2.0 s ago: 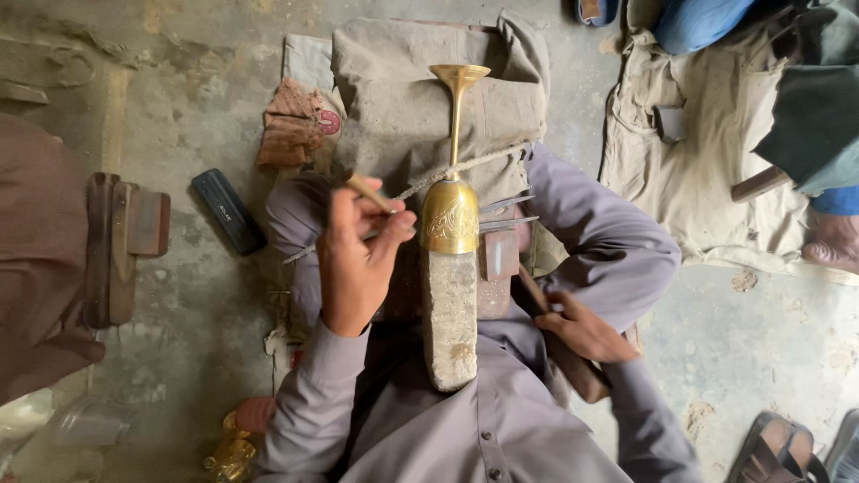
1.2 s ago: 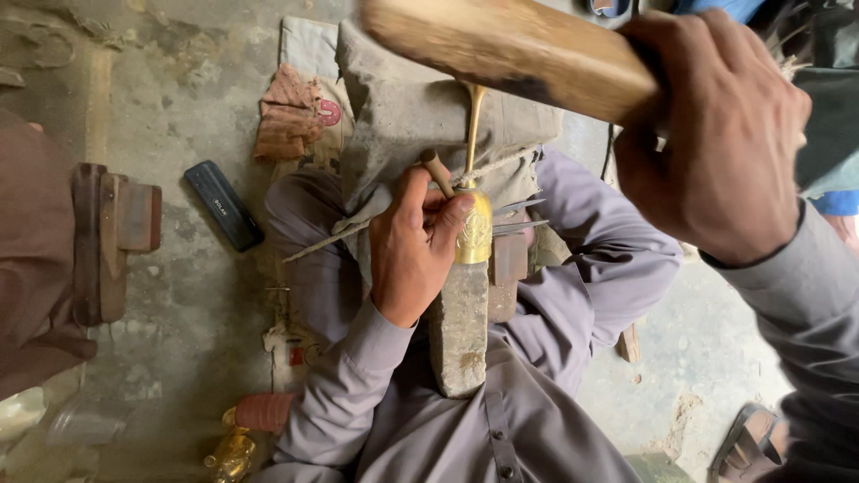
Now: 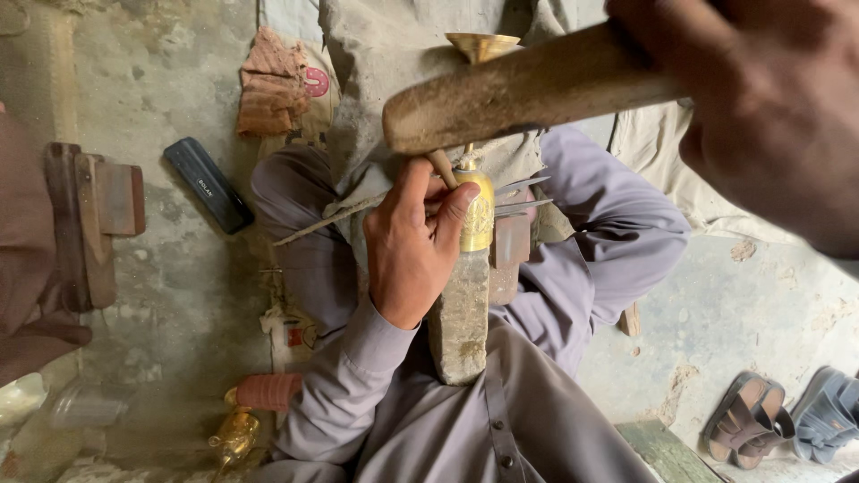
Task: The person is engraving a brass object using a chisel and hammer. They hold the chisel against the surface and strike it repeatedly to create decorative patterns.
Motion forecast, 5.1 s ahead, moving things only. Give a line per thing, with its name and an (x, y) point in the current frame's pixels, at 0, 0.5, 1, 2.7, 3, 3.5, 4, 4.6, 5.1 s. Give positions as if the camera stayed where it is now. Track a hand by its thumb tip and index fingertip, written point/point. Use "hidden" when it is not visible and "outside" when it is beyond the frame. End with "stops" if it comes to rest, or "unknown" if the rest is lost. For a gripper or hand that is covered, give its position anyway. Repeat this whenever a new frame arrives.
small engraving chisel: (446, 172) (449, 177) (453, 183) (326, 221) (369, 179) (413, 149) (411, 153) stops
flat wooden mallet stick: (577, 81) (594, 84) (589, 98) (499, 56) (463, 53) (613, 42) (503, 28) (500, 39) (515, 34)
engraved brass goblet: (470, 169) (470, 169) (470, 169) (456, 170) (464, 169) (450, 176) stops
left hand: (477, 184)/(446, 183) (479, 188)/(449, 189) (479, 191)/(454, 190) (362, 228)/(333, 212) (396, 183)/(375, 170) (438, 153)/(419, 143) (436, 156)/(414, 162) (441, 162)/(426, 158) (440, 162)/(425, 162)
right hand: (693, 43)/outside (717, 66)/(670, 20) (700, 89)/(659, 32) (480, 52)/(474, 56) (481, 68)/(501, 50) (599, 99)/(613, 30) (610, 3)/outside outside (624, 28)/outside

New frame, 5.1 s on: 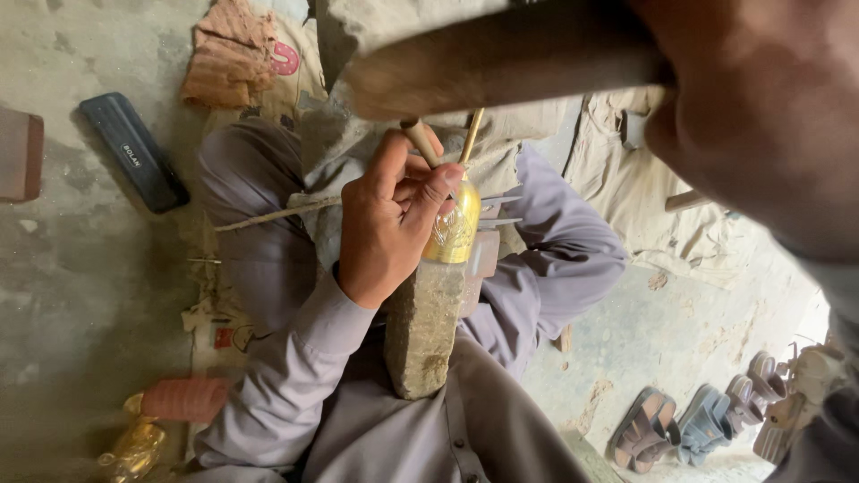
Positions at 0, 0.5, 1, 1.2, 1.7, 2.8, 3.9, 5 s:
small engraving chisel: (429, 156) (429, 160) (436, 161) (450, 162) (454, 163) (467, 174) (483, 185) (476, 202)
flat wooden mallet stick: (550, 54) (557, 42) (569, 72) (595, 57) (605, 87) (626, 126) (629, 170) (649, 173)
left hand: (454, 167)/(433, 164) (458, 172)/(432, 173) (466, 173)/(441, 175) (473, 177)/(449, 178) (480, 178)/(452, 174) (488, 188)/(455, 180) (505, 196)/(474, 173) (499, 215)/(475, 200)
right hand: (653, 70)/(644, 36) (650, 78)/(633, 24) (687, 98)/(652, 48) (699, 90)/(668, 42) (705, 108)/(667, 48) (699, 128)/(681, 82) (677, 185)/(680, 139) (680, 196)/(686, 168)

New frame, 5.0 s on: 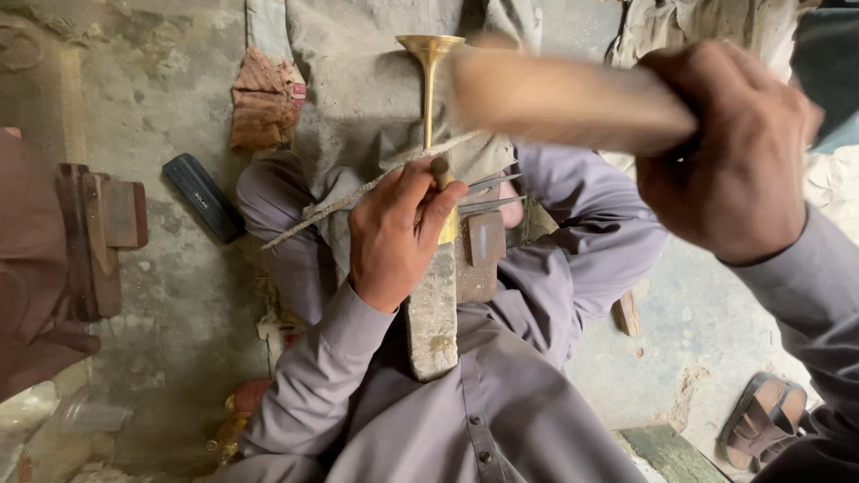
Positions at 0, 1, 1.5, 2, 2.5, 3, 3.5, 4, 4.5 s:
small engraving chisel: (440, 178) (458, 177) (467, 170) (477, 170) (483, 169) (484, 184) (490, 181) stops
flat wooden mallet stick: (617, 107) (637, 129) (630, 139) (622, 148) (681, 114) (613, 179) (626, 188) (661, 171) (675, 143)
left hand: (462, 186)/(440, 177) (475, 191)/(453, 167) (483, 190)/(458, 166) (487, 193)/(469, 163) (491, 194)/(470, 168) (493, 202)/(475, 177) (494, 201)/(475, 177) (493, 204)/(473, 182) (490, 205)/(472, 183)
right hand: (662, 123)/(653, 90) (679, 136)/(669, 113) (672, 153)/(671, 120) (643, 165)/(657, 128) (638, 183)/(652, 130) (639, 193)/(646, 152) (650, 207)/(664, 168) (645, 213)/(661, 177) (635, 210)/(653, 164)

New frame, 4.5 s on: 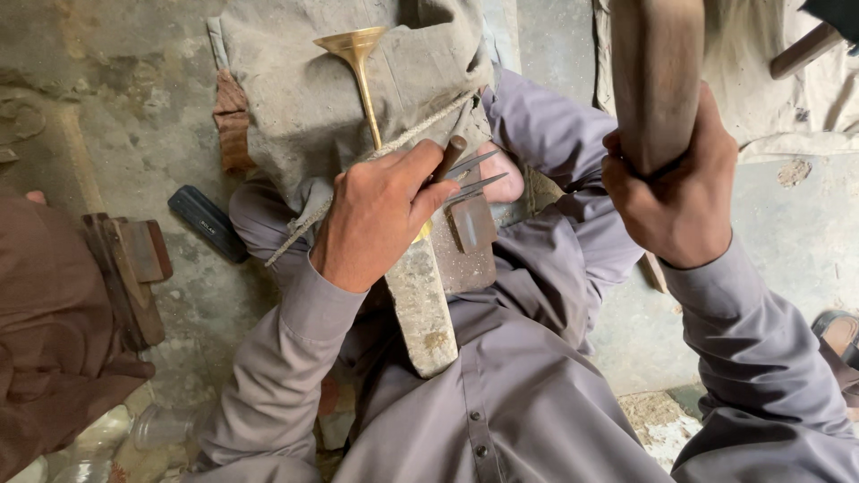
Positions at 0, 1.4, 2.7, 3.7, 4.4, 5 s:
small engraving chisel: (447, 162) (466, 163) (307, 265) (327, 248) (450, 107) (473, 131)
flat wooden mallet stick: (658, 74) (631, 104) (530, 290) (530, 290) (522, 284) (610, 208)
engraved brass goblet: (377, 145) (377, 145) (377, 145) (387, 131) (395, 181) (395, 181)
left hand: (452, 187)/(427, 169) (469, 190)/(444, 168) (328, 264)/(318, 261) (339, 248)/(334, 239) (453, 145)/(452, 111) (451, 161)/(457, 147)
right hand: (619, 163)/(628, 107) (614, 171)/(625, 126) (543, 200)/(541, 169) (314, 6)/(355, 6) (508, 296)/(535, 266) (590, 263)/(599, 230)

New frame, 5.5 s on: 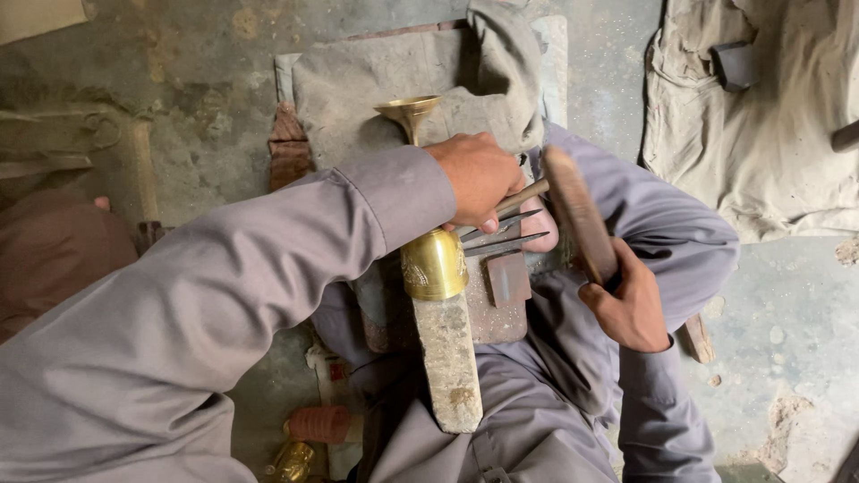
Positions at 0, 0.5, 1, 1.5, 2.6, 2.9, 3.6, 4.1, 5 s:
small engraving chisel: (511, 203) (516, 198) (524, 198) (526, 191) (522, 178) (521, 182) (522, 193) (523, 187) (534, 193)
flat wooden mallet stick: (582, 225) (597, 235) (618, 235) (637, 222) (637, 202) (632, 200) (604, 212) (609, 227) (628, 220)
left hand: (487, 229)/(490, 213) (489, 228)/(496, 210) (489, 225)/(501, 207) (500, 228)/(500, 202) (498, 221)/(487, 200) (496, 228)/(484, 205) (499, 226)/(491, 204) (494, 226)/(482, 209) (506, 219)/(506, 210)
right hand: (585, 288)/(588, 246) (584, 298)/(581, 265) (590, 297)/(591, 263) (599, 290)/(603, 252) (604, 269)/(610, 238) (602, 265)/(611, 235) (595, 280)/(599, 240) (588, 291)/(589, 255) (611, 276)/(623, 237)

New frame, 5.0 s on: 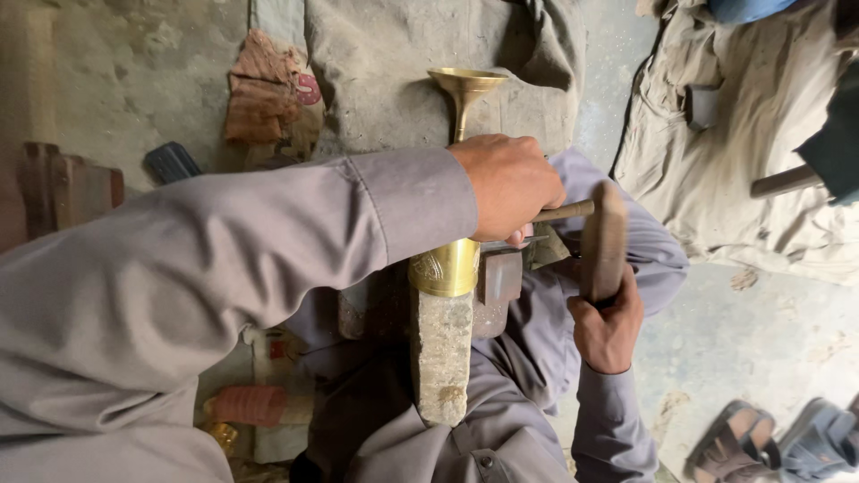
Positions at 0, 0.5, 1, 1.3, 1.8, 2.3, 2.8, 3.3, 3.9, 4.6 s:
small engraving chisel: (554, 213) (563, 216) (574, 206) (579, 211) (583, 219) (579, 223) (573, 229) (570, 234) (559, 234) (554, 239)
flat wooden mallet stick: (604, 251) (627, 258) (697, 244) (704, 243) (714, 245) (759, 267) (772, 273) (770, 286) (730, 287) (804, 306)
left hand: (517, 232)/(518, 223) (521, 238)/(531, 214) (529, 238)/(532, 209) (530, 237)/(537, 215) (535, 231)/(541, 220) (532, 239)/(547, 220) (532, 236)/(552, 231) (532, 228)/(564, 232) (507, 210)/(574, 216) (521, 225)/(543, 229)
right hand: (573, 298)/(591, 264) (589, 301)/(607, 268) (606, 299)/(636, 261) (614, 301)/(635, 265) (619, 296)/(648, 257) (638, 298)/(673, 263) (649, 307)/(684, 274) (660, 311)/(702, 282) (673, 308)/(731, 272) (691, 312)/(739, 284)

